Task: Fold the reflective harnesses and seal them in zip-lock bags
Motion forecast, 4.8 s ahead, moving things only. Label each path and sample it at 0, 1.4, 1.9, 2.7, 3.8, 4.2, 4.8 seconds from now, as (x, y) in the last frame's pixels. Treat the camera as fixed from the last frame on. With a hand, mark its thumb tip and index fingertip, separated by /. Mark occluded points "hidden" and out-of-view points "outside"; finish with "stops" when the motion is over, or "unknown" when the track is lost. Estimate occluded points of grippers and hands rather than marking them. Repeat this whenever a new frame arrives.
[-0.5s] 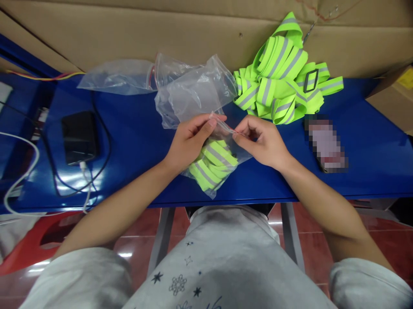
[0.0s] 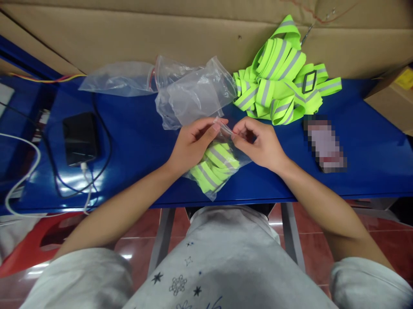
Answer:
zip-lock bag with folded harness: (216, 163) (215, 166) (211, 144) (214, 146) (354, 97) stops
neon reflective harness: (276, 73) (276, 73) (276, 73) (276, 73) (276, 73) (276, 74) (234, 120)
empty clear zip-lock bag: (194, 94) (194, 94) (194, 94) (185, 91) (183, 95) (176, 91) (173, 93)
left hand: (224, 125)/(227, 125) (214, 119)/(217, 128) (199, 111)/(202, 96) (179, 102)/(183, 98) (200, 124)/(193, 117) (185, 119)/(185, 112) (218, 115)/(231, 131)
right hand: (232, 138)/(236, 140) (229, 136)/(231, 135) (240, 126)/(240, 130) (229, 139)/(230, 131) (365, 101)/(399, 81) (257, 117)/(262, 88) (223, 165)/(207, 161)

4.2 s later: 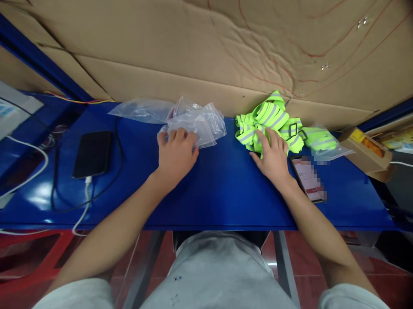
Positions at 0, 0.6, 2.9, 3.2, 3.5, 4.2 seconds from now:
neon reflective harness: (268, 123) (238, 153) (215, 162) (233, 160) (216, 161) (215, 160)
left hand: (195, 146)/(195, 141) (226, 149)/(233, 160) unknown
right hand: (253, 150)/(257, 130) (225, 189)/(211, 185) (258, 160)/(259, 153) (251, 163)/(256, 144) (239, 176)/(238, 146) (237, 179)/(233, 160)

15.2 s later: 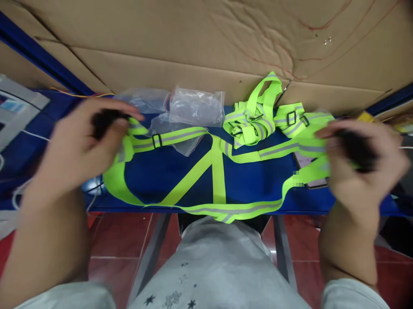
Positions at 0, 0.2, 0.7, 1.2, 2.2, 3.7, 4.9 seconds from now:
neon reflective harness: (213, 172) (212, 173) (208, 173) (209, 172) (207, 173) (209, 169) (208, 165)
left hand: (130, 123)/(138, 112) (193, 144)/(207, 138) (183, 154)/(203, 151) (190, 155)/(207, 151) (185, 153)/(209, 150) (193, 148)/(203, 135) (216, 151)/(234, 128)
right hand: (323, 146)/(322, 121) (267, 166)/(254, 157) (257, 158)/(263, 162) (255, 157)/(264, 161) (266, 151)/(269, 152) (373, 149)/(378, 127) (245, 153)/(228, 143)

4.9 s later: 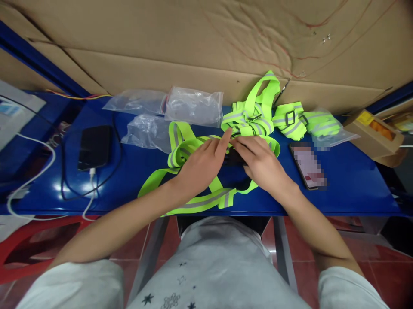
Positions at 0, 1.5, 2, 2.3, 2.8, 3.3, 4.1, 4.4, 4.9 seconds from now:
neon reflective harness: (205, 167) (220, 168) (217, 177) (217, 178) (218, 176) (221, 172) (226, 171) (227, 173) (219, 173)
left hand: (214, 153)/(231, 129) (253, 157)/(246, 146) (230, 137)/(240, 144) (229, 136)/(235, 142) (234, 135)/(236, 144) (224, 118)/(240, 130) (233, 141)/(235, 143) (242, 146)/(240, 142) (240, 147)/(237, 142)
right hand: (243, 155)/(225, 145) (246, 143)/(263, 101) (259, 143)/(237, 145) (251, 149)/(235, 141) (244, 150)/(234, 148) (258, 144)/(233, 148) (240, 145)/(241, 144) (231, 142)/(235, 154) (235, 155)/(239, 135)

